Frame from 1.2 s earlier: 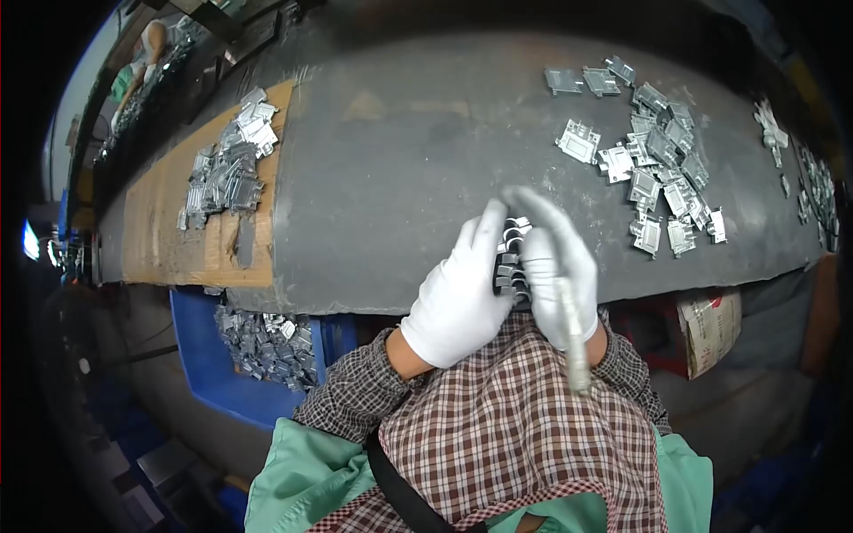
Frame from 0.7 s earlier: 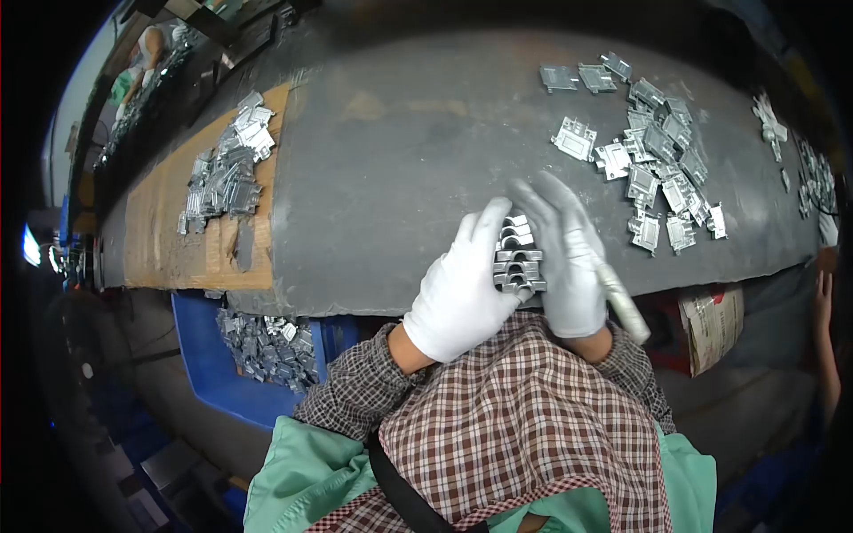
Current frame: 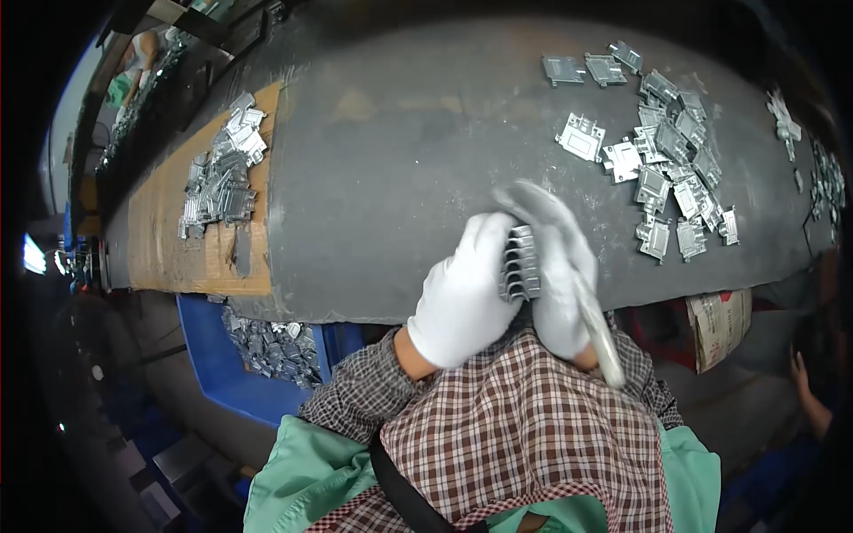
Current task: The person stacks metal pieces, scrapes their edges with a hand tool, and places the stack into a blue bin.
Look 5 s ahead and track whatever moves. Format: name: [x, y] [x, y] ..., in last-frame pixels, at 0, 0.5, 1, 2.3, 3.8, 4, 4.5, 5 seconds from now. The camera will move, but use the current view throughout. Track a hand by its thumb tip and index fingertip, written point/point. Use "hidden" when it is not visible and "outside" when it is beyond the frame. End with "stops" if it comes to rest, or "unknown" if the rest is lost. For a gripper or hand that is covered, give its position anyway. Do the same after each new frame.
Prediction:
scraping tool with pale handle: [594, 324] [663, 284] [636, 244] [609, 234] [606, 251] [627, 270] [625, 269] [632, 269]
right hand: [558, 234]/[530, 178] [601, 238]/[583, 233] [587, 232]/[571, 234] [556, 237]/[541, 250] [578, 246]/[555, 268] [591, 252]/[566, 269] [598, 254]/[572, 271] [591, 250]/[564, 265]

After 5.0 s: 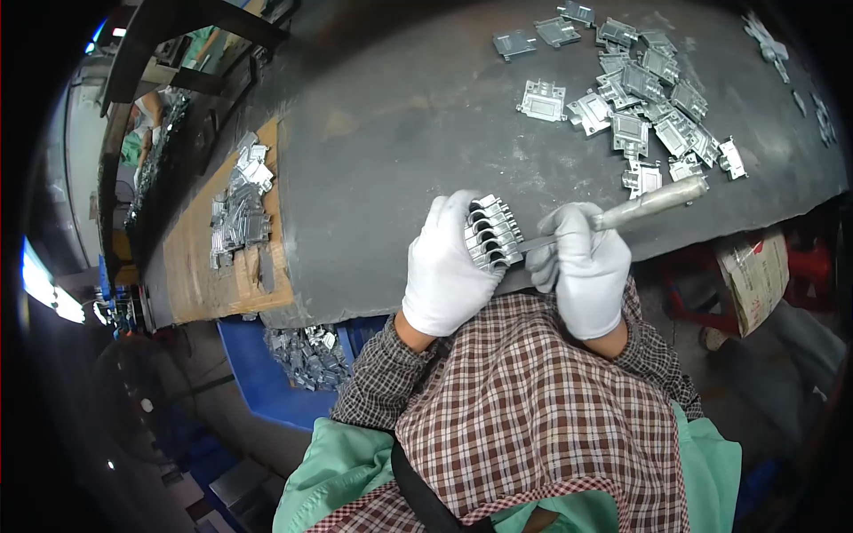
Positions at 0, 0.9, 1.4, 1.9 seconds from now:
stack of metal pieces: [493, 233] [469, 240] [234, 301] [223, 346]
scraping tool with pale handle: [613, 217] [592, 210] [600, 209] [595, 213]
left hand: [497, 248]/[479, 194] [486, 263]/[460, 199] [266, 301]/[215, 286] [243, 339]/[209, 343]
right hand: [561, 205]/[539, 226] [560, 199]/[539, 225] [576, 202]/[554, 234] [572, 203]/[550, 232]

